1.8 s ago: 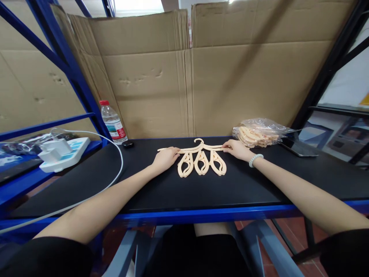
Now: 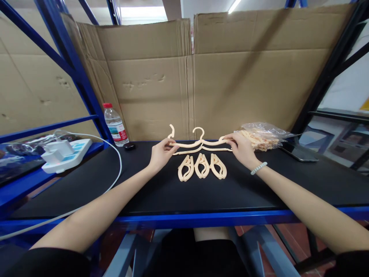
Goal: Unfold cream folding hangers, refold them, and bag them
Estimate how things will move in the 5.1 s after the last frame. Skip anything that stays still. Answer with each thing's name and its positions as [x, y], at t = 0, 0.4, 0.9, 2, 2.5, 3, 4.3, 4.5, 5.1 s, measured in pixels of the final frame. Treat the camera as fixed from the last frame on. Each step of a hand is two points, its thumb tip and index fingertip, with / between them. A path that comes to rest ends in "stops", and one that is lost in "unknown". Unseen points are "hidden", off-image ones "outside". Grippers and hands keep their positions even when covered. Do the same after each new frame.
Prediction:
cream folding hanger: [201, 142] [201, 140] [201, 140] [203, 157] [205, 157] [204, 157] [202, 172] [202, 172] [195, 165]
left hand: [179, 146]/[176, 144] [179, 146]/[175, 140] [178, 146]/[178, 143] [195, 155]/[192, 154] [198, 155]/[195, 154] [199, 156]/[195, 155] [202, 155]/[197, 159] [202, 156]/[199, 159] [195, 148]/[190, 153]
right hand: [229, 140]/[224, 140] [230, 140]/[225, 139] [230, 141]/[224, 138] [211, 152]/[209, 146] [207, 155]/[210, 158] [208, 155]/[211, 159] [202, 163]/[202, 172] [202, 163]/[201, 171] [205, 158]/[203, 168]

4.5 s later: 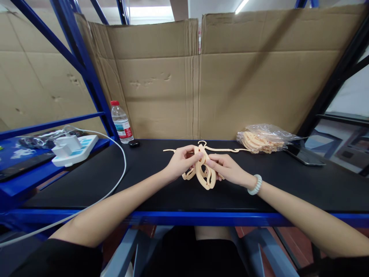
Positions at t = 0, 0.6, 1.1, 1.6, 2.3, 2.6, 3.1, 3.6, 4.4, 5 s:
cream folding hanger: [205, 171] [198, 164] [177, 166] [181, 167] stops
cream folding hanger: [205, 147] [205, 147] [205, 147] [205, 147] [205, 147] [205, 147] [205, 147] [205, 147] [203, 133] [204, 137]
left hand: [206, 155]/[202, 158] [199, 147]/[194, 152] [184, 156]/[179, 158] [184, 155]/[182, 153] [181, 160]/[184, 160] [181, 160]/[183, 160] [175, 152]/[177, 149] [181, 153]/[182, 153] [181, 143]/[178, 141] [183, 143]/[177, 139]
right hand: [206, 162]/[204, 170] [209, 157]/[206, 167] [221, 144]/[214, 150] [227, 137]/[222, 145] [236, 136]/[233, 139] [237, 136]/[233, 139] [238, 149]/[235, 146] [230, 152]/[229, 152] [231, 141]/[231, 140] [234, 141]/[230, 138]

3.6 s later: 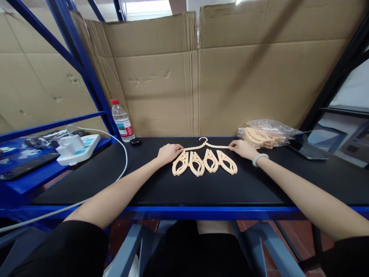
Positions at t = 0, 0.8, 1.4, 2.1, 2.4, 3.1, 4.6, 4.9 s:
cream folding hanger: [205, 144] [203, 130] [204, 133] [204, 132] [204, 132] [201, 159] [207, 165] [205, 167]
left hand: [182, 150]/[183, 150] [181, 140]/[179, 139] [183, 140]/[178, 136] [181, 138]/[176, 131] [182, 139]/[181, 136] [186, 139]/[183, 133] [205, 152]/[202, 146] [204, 150]/[201, 149]
right hand: [231, 148]/[229, 148] [232, 137]/[231, 136] [235, 137]/[231, 134] [228, 141]/[224, 135] [229, 141]/[224, 134] [218, 150]/[213, 143] [207, 157]/[207, 167] [205, 157]/[208, 168]

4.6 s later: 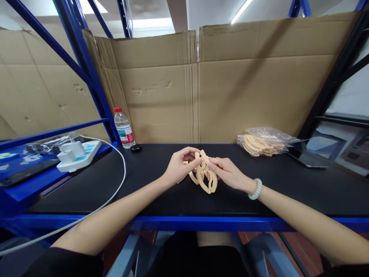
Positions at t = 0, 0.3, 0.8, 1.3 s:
cream folding hanger: [206, 174] [204, 175] [220, 162] [243, 168]
left hand: [204, 160]/[202, 154] [204, 158]/[201, 157] [195, 149]/[195, 149] [184, 152]/[184, 149]
right hand: [207, 165]/[207, 175] [205, 165]/[207, 176] [218, 149]/[218, 156] [235, 159]/[240, 165]

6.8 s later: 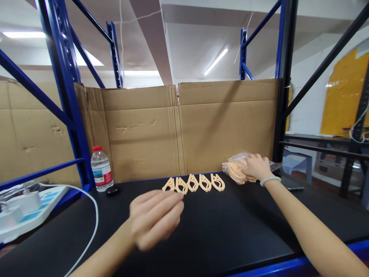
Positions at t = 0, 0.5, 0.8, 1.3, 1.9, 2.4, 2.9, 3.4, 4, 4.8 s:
cream folding hanger: [217, 182] [217, 182] [217, 182] [217, 182] [217, 182] [217, 182] [217, 182] [217, 182] [221, 186] [231, 208]
clear plastic bag: [249, 162] [209, 160] [177, 200] [182, 216] [187, 211] [185, 195] [189, 206] [191, 211] [198, 217] [197, 219]
left hand: [176, 212]/[182, 211] [167, 174]/[169, 177] [173, 196]/[169, 181] [171, 193]/[174, 182] [188, 224]/[194, 212] [190, 210]/[191, 206] [196, 217]/[200, 208] [186, 218]/[200, 200] [184, 219]/[201, 202] [184, 220]/[201, 204]
right hand: [244, 167]/[245, 163] [213, 176]/[211, 175] [188, 220]/[186, 210] [199, 209]/[194, 206] [204, 218]/[201, 213] [194, 222]/[185, 215] [188, 229]/[182, 218] [194, 239]/[188, 240] [219, 181]/[213, 181] [246, 215]/[237, 209]

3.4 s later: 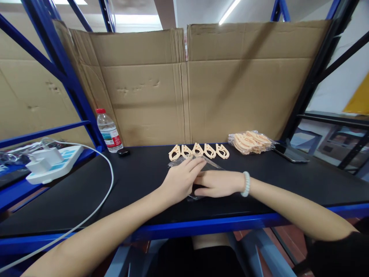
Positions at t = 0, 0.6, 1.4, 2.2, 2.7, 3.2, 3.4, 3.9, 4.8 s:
cream folding hanger: [222, 152] [224, 154] [233, 171] [250, 182] [204, 176] [193, 169] [197, 170] [200, 170] [200, 171]
clear plastic bag: [196, 171] [202, 176] [201, 177] [201, 177] [190, 183] [192, 184] [194, 185] [197, 186] [203, 188]
left hand: [191, 176]/[205, 162] [189, 177]/[205, 164] [188, 177]/[205, 165] [187, 186]/[208, 170] [188, 195]/[209, 174] [185, 197]/[207, 177] [187, 200]/[206, 178] [187, 200]/[200, 195] [190, 200]/[200, 196]
right hand: [198, 191]/[193, 192] [222, 150]/[216, 150] [247, 177]/[238, 172] [279, 197]/[274, 189] [213, 188]/[207, 182] [202, 182]/[198, 179] [206, 185]/[202, 181] [210, 185]/[211, 187] [214, 147]/[203, 144]

